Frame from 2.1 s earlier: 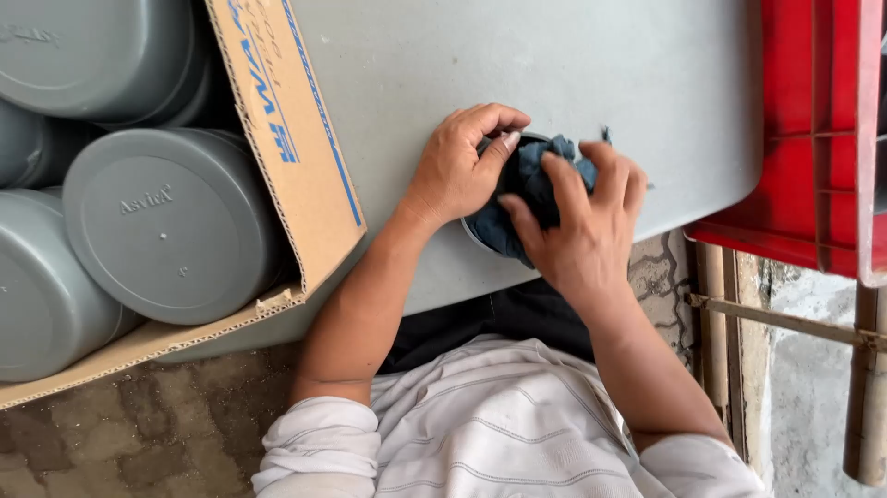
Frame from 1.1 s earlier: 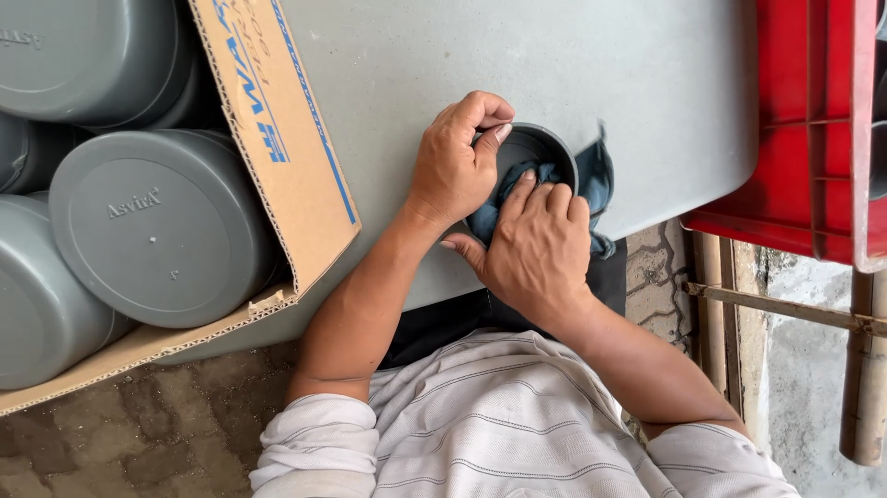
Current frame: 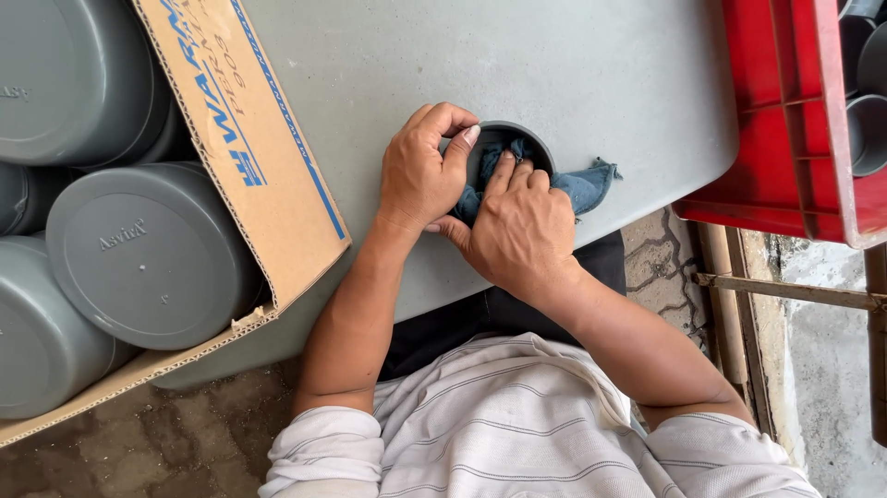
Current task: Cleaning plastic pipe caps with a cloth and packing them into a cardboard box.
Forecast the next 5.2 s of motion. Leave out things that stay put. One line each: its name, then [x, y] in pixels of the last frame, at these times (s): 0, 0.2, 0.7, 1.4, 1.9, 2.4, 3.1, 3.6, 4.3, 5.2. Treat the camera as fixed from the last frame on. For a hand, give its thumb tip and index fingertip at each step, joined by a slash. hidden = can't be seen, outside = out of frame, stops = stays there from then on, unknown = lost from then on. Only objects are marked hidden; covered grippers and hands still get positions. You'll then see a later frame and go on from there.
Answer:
dark blue cloth: [534, 177] [541, 187] [520, 163] [525, 155] [527, 155] [549, 144] [536, 154] [538, 137] [532, 135] [548, 140]
right hand: [433, 225]/[510, 158] [419, 249]/[450, 167] [424, 251]/[477, 152] [470, 197]/[463, 156] [454, 229]/[441, 188] [467, 201]/[466, 156] [470, 195]/[513, 152] [468, 200]/[491, 151] [463, 200]/[486, 149] [465, 191]/[500, 146]

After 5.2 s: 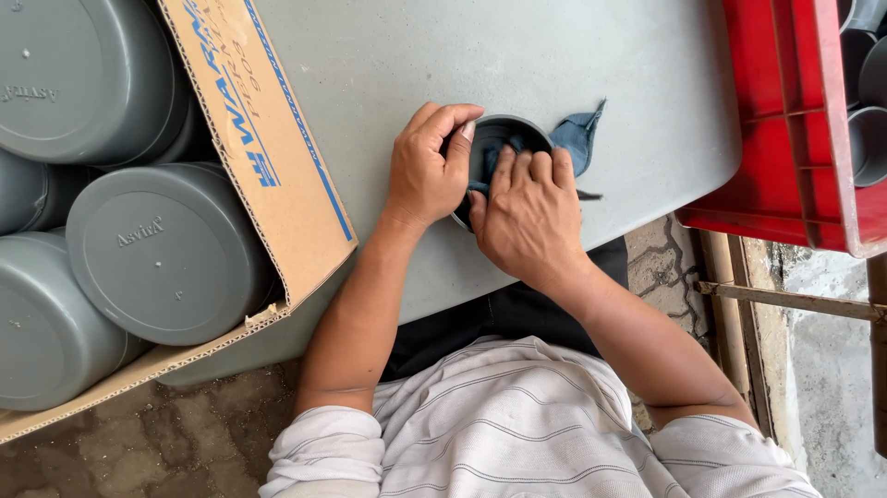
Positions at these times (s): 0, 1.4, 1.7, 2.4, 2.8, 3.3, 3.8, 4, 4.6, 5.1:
dark blue cloth: [554, 145] [554, 144] [534, 135] [536, 127] [540, 138] [529, 119] [549, 135] stops
gray plastic pipe cap: [502, 174] [498, 171] [484, 184] [484, 163] [493, 160] [488, 175] [489, 170] [492, 171] [493, 172] [500, 167]
left hand: [467, 123]/[484, 114] [468, 120]/[484, 105] [472, 124]/[484, 114] [451, 116]/[468, 95] [452, 111]/[470, 93] [470, 120]/[487, 108] [463, 120]/[479, 91] [466, 118]/[487, 106] [472, 124]/[486, 104] [468, 117]/[479, 103]
right hand: [471, 194]/[507, 150] [463, 194]/[508, 154] [469, 224]/[446, 177] [463, 208]/[444, 169] [465, 188]/[497, 148] [470, 203]/[467, 149] [471, 209]/[443, 175] [467, 204]/[467, 148] [466, 219]/[454, 183] [486, 189]/[492, 193]

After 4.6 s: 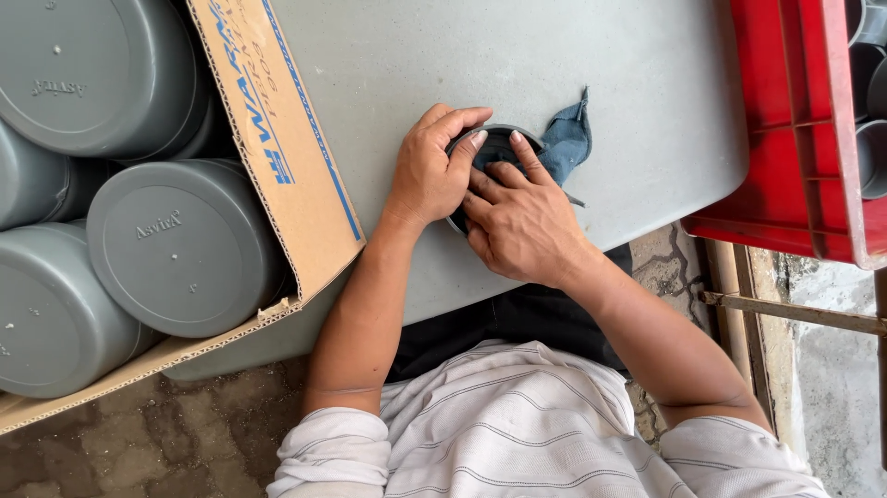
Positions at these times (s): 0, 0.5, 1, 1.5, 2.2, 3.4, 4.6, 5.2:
dark blue cloth: [557, 147] [555, 141] [541, 167] [571, 170] stops
gray plastic pipe cap: [499, 180] [505, 175] [478, 122] [502, 113] [497, 196] outside outside outside
left hand: [479, 134]/[492, 114] [474, 127]/[486, 113] [424, 116]/[427, 92] [446, 149]/[437, 101] [520, 291]/[463, 238] outside outside [552, 193]/[579, 65]
right hand: [471, 225]/[460, 190] [491, 197]/[497, 200] [553, 173]/[555, 128] [559, 179]/[579, 91] [557, 287]/[593, 181] outside outside [615, 45]/outside

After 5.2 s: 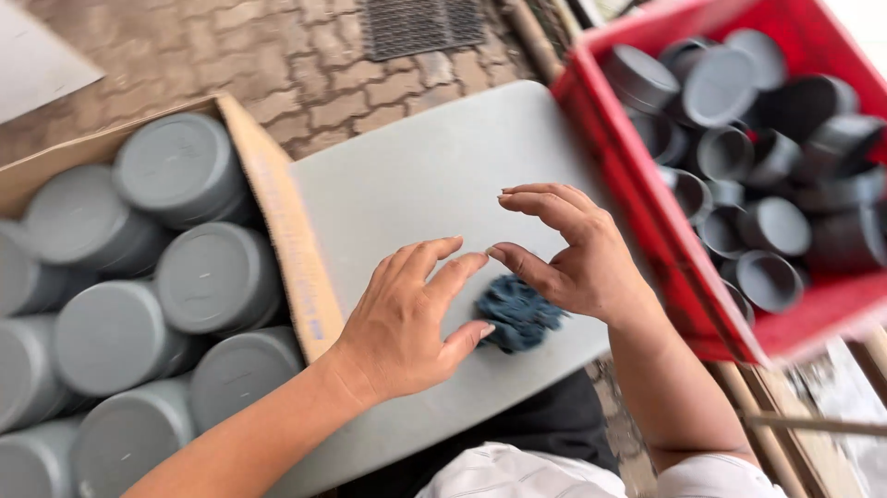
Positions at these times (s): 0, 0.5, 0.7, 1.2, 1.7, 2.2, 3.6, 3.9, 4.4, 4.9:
gray plastic pipe cap: [718, 87] [718, 87] [718, 87] [718, 87] [718, 87] [718, 87] [719, 83] [722, 89] [734, 91] [768, 92]
left hand: [485, 328]/[482, 258] [670, 331]/[681, 256] [704, 310]/[708, 243] [771, 241]/[783, 200] [762, 180]/[780, 156] [707, 165]/[713, 151] [677, 114]/[752, 35] [678, 92]/[735, 46] [682, 95]/[756, 44] [758, 123]/[806, 26]
right hand: [493, 251]/[502, 204] [715, 280]/[733, 238] [752, 272]/[774, 235] [825, 239]/[848, 214] [800, 175]/[819, 151] [764, 194]/[788, 162] [717, 141]/[758, 81] [736, 140]/[765, 92] [741, 143]/[765, 92] [768, 130]/[801, 75]

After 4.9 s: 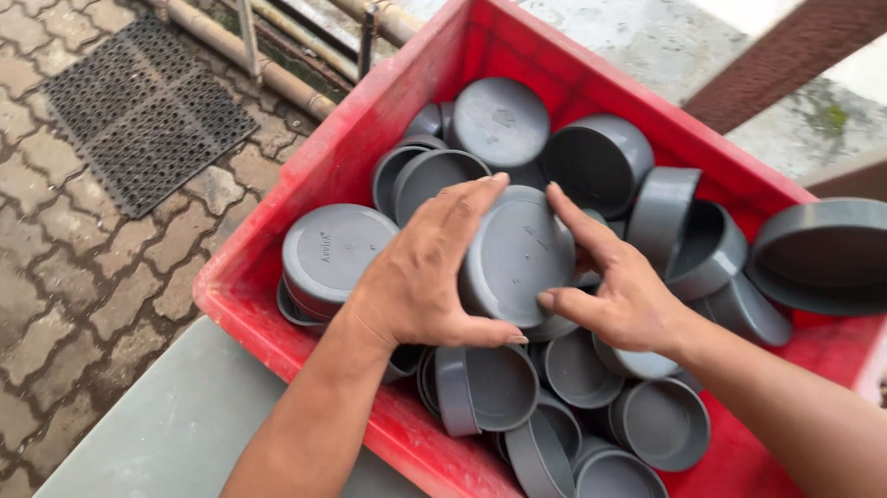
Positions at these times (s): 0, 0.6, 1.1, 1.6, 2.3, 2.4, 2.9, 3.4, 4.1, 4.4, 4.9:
gray plastic pipe cap: [517, 257] outside outside outside outside outside outside outside outside outside outside
left hand: [521, 337]/[503, 179] outside outside outside outside outside outside outside outside outside outside
right hand: [549, 297]/[554, 187] outside outside outside outside outside outside outside outside outside outside

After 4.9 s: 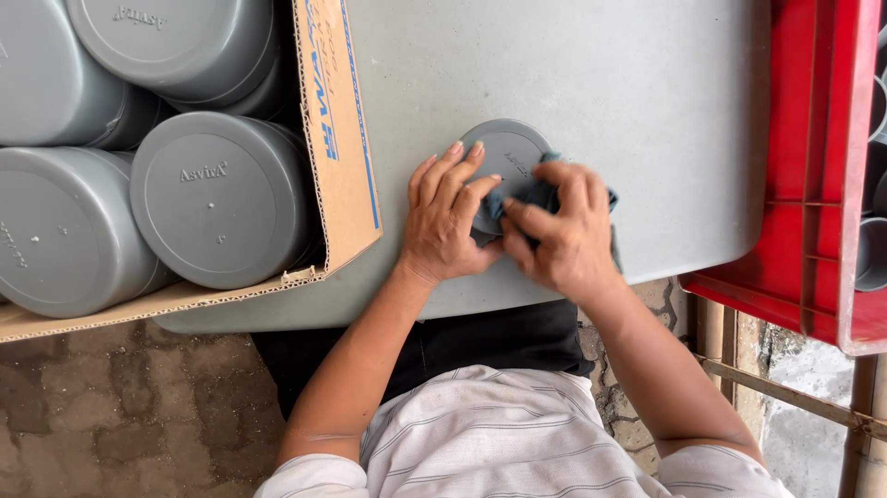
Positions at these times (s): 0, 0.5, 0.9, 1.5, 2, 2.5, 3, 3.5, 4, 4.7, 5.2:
dark blue cloth: [534, 198] [539, 178] [549, 171] [541, 186] [536, 165] [520, 153] [540, 161] [554, 195] [534, 204] [541, 193] [555, 207]
gray plastic pipe cap: [503, 177] [501, 180] [505, 169] [496, 184] [498, 177] [490, 166] [494, 180] [506, 200] [504, 191] [509, 189] [513, 205]
left hand: [510, 220]/[496, 179] [506, 227]/[496, 182] [507, 231]/[499, 185] [508, 225]/[499, 159] [506, 228]/[500, 168] [502, 219]/[492, 159] [503, 233]/[497, 179] [503, 255]/[503, 184] [503, 247]/[498, 194] [507, 250]/[498, 192] [509, 255]/[505, 203]
right hand: [506, 223]/[507, 207] [513, 189]/[528, 187] [533, 161]/[541, 162] [503, 204]/[513, 187] [520, 181]/[522, 166] [526, 163]/[511, 137] [533, 166]/[527, 155] [564, 162]/[563, 138] [527, 207]/[524, 169] [542, 185]/[545, 165] [556, 178]/[565, 158]

